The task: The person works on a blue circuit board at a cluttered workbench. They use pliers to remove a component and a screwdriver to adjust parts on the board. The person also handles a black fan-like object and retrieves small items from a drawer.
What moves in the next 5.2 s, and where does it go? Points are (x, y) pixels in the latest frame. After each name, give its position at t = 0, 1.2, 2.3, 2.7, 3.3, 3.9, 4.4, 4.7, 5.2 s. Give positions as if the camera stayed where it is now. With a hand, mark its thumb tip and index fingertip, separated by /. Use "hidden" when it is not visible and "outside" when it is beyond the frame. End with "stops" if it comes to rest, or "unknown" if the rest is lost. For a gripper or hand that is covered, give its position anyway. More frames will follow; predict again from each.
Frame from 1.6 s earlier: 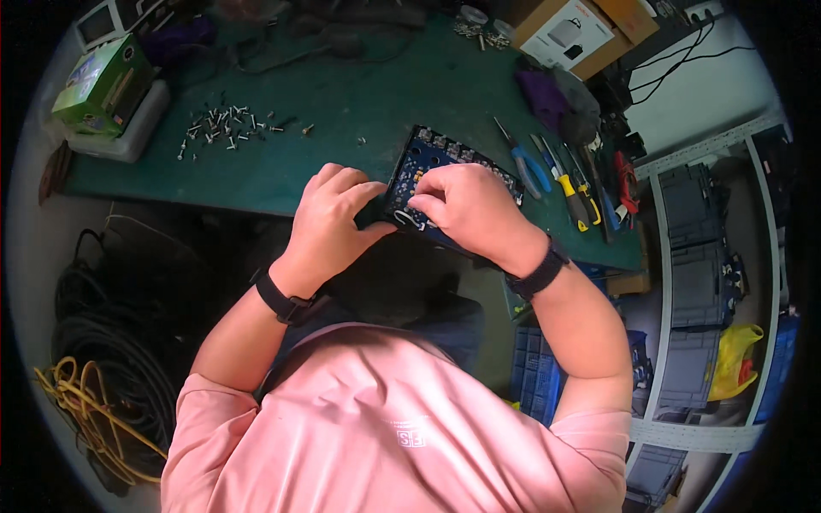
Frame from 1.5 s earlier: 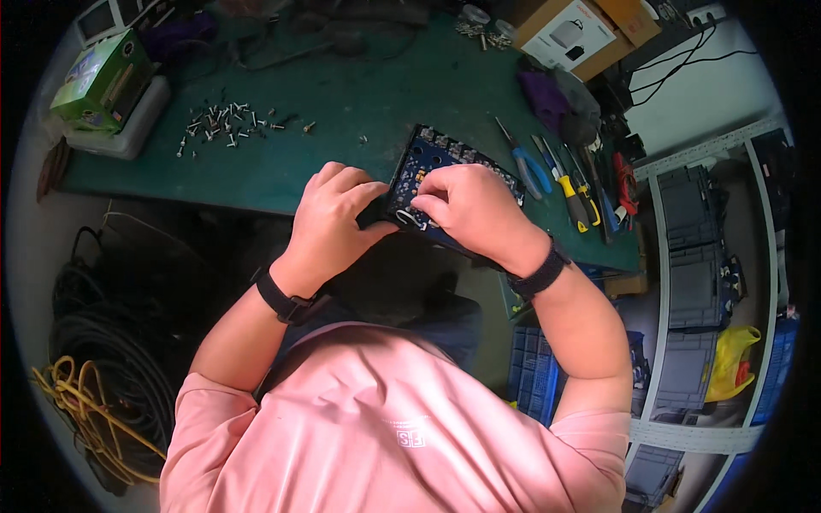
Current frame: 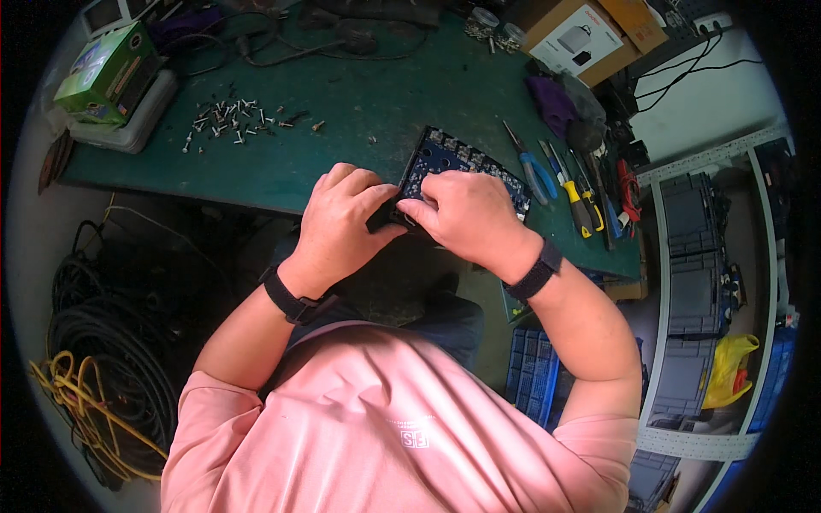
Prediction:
right hand: (409, 208)/(431, 202) (421, 206)/(425, 200) (422, 209)/(427, 203) (410, 215)/(420, 208) (421, 202)/(428, 200) (418, 205)/(432, 206) (419, 211)/(416, 212) (414, 210)/(410, 207) (413, 214)/(408, 209)

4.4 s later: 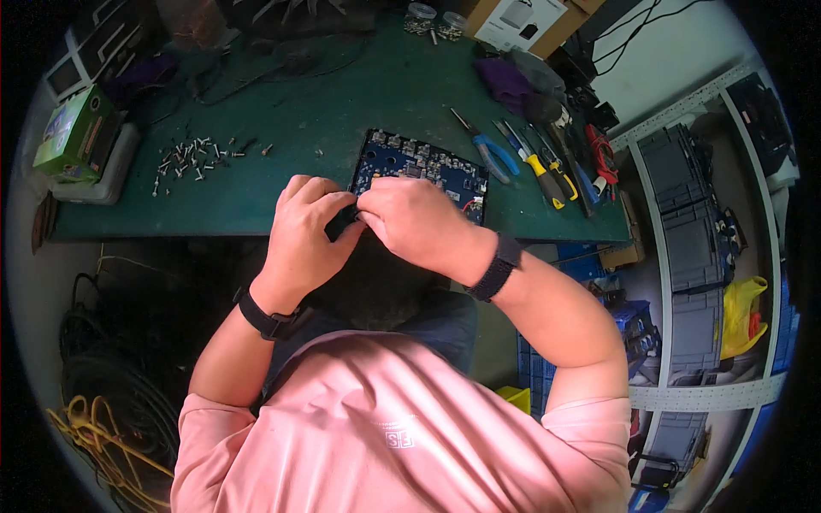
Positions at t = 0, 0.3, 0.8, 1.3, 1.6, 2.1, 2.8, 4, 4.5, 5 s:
small metal screwdriver bit: hidden hidden hidden hidden hidden (459, 228) (511, 226) (558, 155) hidden hidden
right hand: (371, 213)/(369, 214) (365, 212)/(361, 210) (365, 216)/(358, 212) (370, 207)/(357, 205) (436, 202)/(425, 198) (474, 224)/(470, 219) (511, 229)/(515, 223) (564, 157)/(561, 148) (549, 124)/(546, 126) (552, 212)/(550, 207)

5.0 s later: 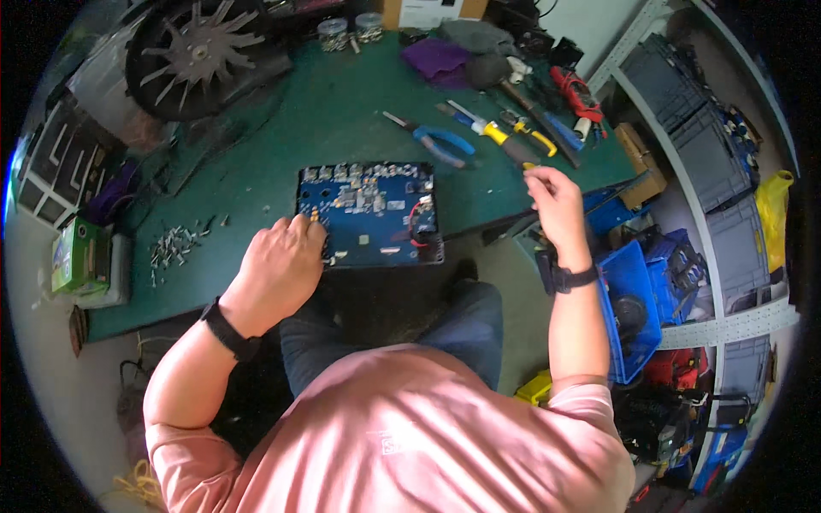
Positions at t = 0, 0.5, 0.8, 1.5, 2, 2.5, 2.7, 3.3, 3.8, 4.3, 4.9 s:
blue circuit board in black casing: (367, 215) (367, 214) (368, 215) (366, 215) (366, 215) (365, 214) (366, 215) (364, 214) (362, 215) (341, 185) (302, 164)
left hand: (313, 250)/(308, 244) (310, 250)/(303, 243) (310, 250)/(306, 243) (211, 234)/(201, 238) (169, 241)/(168, 229) (332, 267)/(296, 193) (343, 270)/(302, 194) (346, 263)/(304, 197) (290, 198)/(290, 190) (261, 176)/(265, 155) (228, 162)/(220, 133)
right hand: (528, 178)/(526, 173) (500, 226)/(497, 219) (482, 242)/(480, 234) (460, 254)/(459, 245) (465, 254)/(463, 246) (434, 225)/(433, 213) (430, 221)/(428, 216) (427, 227)/(427, 220) (433, 227)/(434, 225) (428, 215)/(437, 204) (404, 168)/(404, 143)

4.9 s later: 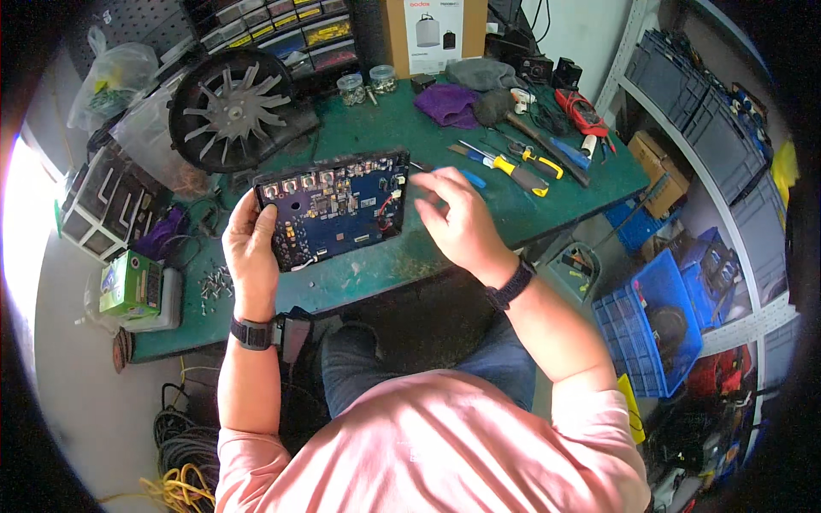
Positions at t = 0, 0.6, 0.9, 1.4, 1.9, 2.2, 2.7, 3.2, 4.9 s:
blue circuit board in black casing: (333, 209) (337, 216) (351, 219) (360, 221) (361, 228) (360, 230) (360, 234) stops
yellow and black screwdriver: (504, 165) (504, 165) (504, 165) (504, 165) (504, 165) (504, 165) (504, 165) (502, 164) (517, 235)
left hand: (270, 209)/(262, 186) (273, 217)/(275, 198) (273, 209)/(289, 209) (282, 206)/(299, 203) (284, 208)/(304, 206) (287, 211)/(302, 216) (290, 217)/(303, 224) (291, 230)/(297, 249) (384, 237)/(376, 234)
right hand: (418, 206)/(416, 185) (396, 192)/(403, 168) (396, 185)/(407, 168) (404, 184)/(415, 171) (421, 209)/(420, 176) (432, 244)/(426, 221) (427, 267)/(420, 248) (518, 178)/(518, 163) (533, 262)/(541, 240)

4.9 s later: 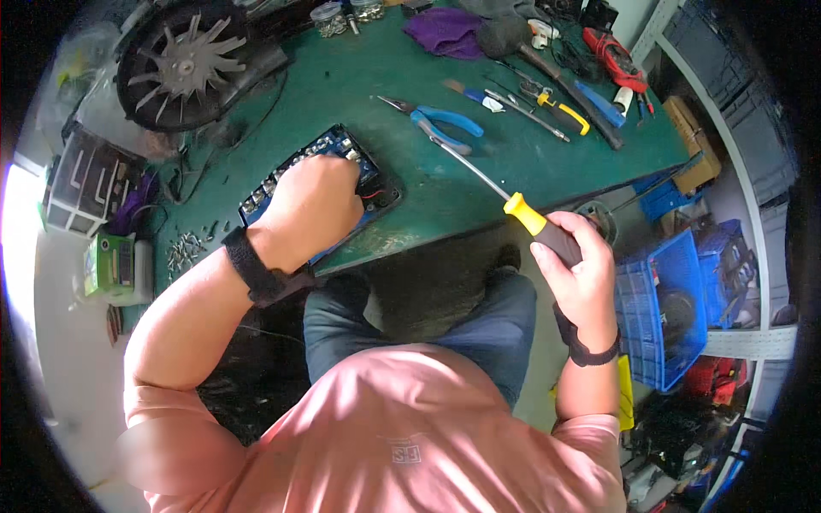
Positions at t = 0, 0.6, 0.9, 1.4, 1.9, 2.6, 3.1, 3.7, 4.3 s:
blue circuit board in black casing: (319, 195) (319, 195) (319, 195) (321, 205) (320, 204) (315, 212) stops
yellow and black screwdriver: (520, 209) (508, 227) (456, 230) (439, 237) (411, 251) (474, 243) (481, 247) (483, 253) (478, 258)
left hand: (347, 198)/(340, 194) (321, 194)/(324, 173) (254, 217)/(238, 173) (288, 257)/(256, 184) (289, 258)/(256, 186) (345, 216)/(345, 193) (342, 196)/(342, 188) (359, 169)/(367, 168) (360, 157)/(359, 154)
right hand: (536, 247)/(552, 220) (526, 260)/(535, 228) (490, 263)/(492, 225) (470, 271)/(472, 232) (431, 281)/(440, 249) (479, 279)/(496, 252) (485, 283)/(498, 257) (488, 292)/(500, 262) (483, 295)/(493, 265)

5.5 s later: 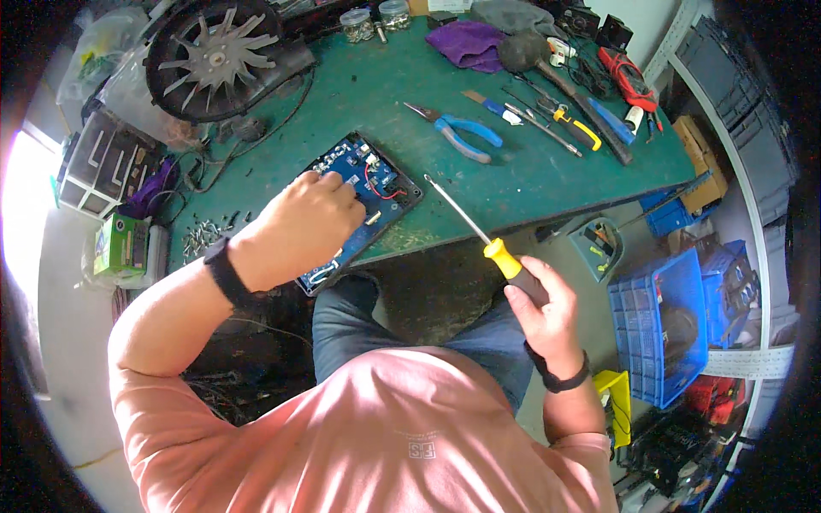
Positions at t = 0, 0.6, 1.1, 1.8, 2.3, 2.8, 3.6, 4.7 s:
yellow and black screwdriver: (499, 255) (474, 211) (462, 210) (476, 212) (511, 129) stops
small metal screwdriver bit: hidden hidden hidden hidden hidden hidden (500, 89) (407, 175)
left hand: (339, 222)/(341, 215) (261, 190)/(270, 196) (281, 182)/(292, 181) (292, 190)/(295, 179) (252, 224)/(257, 215) (315, 292)/(289, 260) (313, 292)/(276, 252) (318, 282)/(281, 248)
right hand: (508, 289)/(521, 261) (507, 233)/(511, 208) (488, 231)/(490, 207) (514, 230)/(517, 213) (527, 158)/(537, 136) (544, 106)/(545, 107) (501, 94)/(499, 89) (410, 176)/(411, 170)

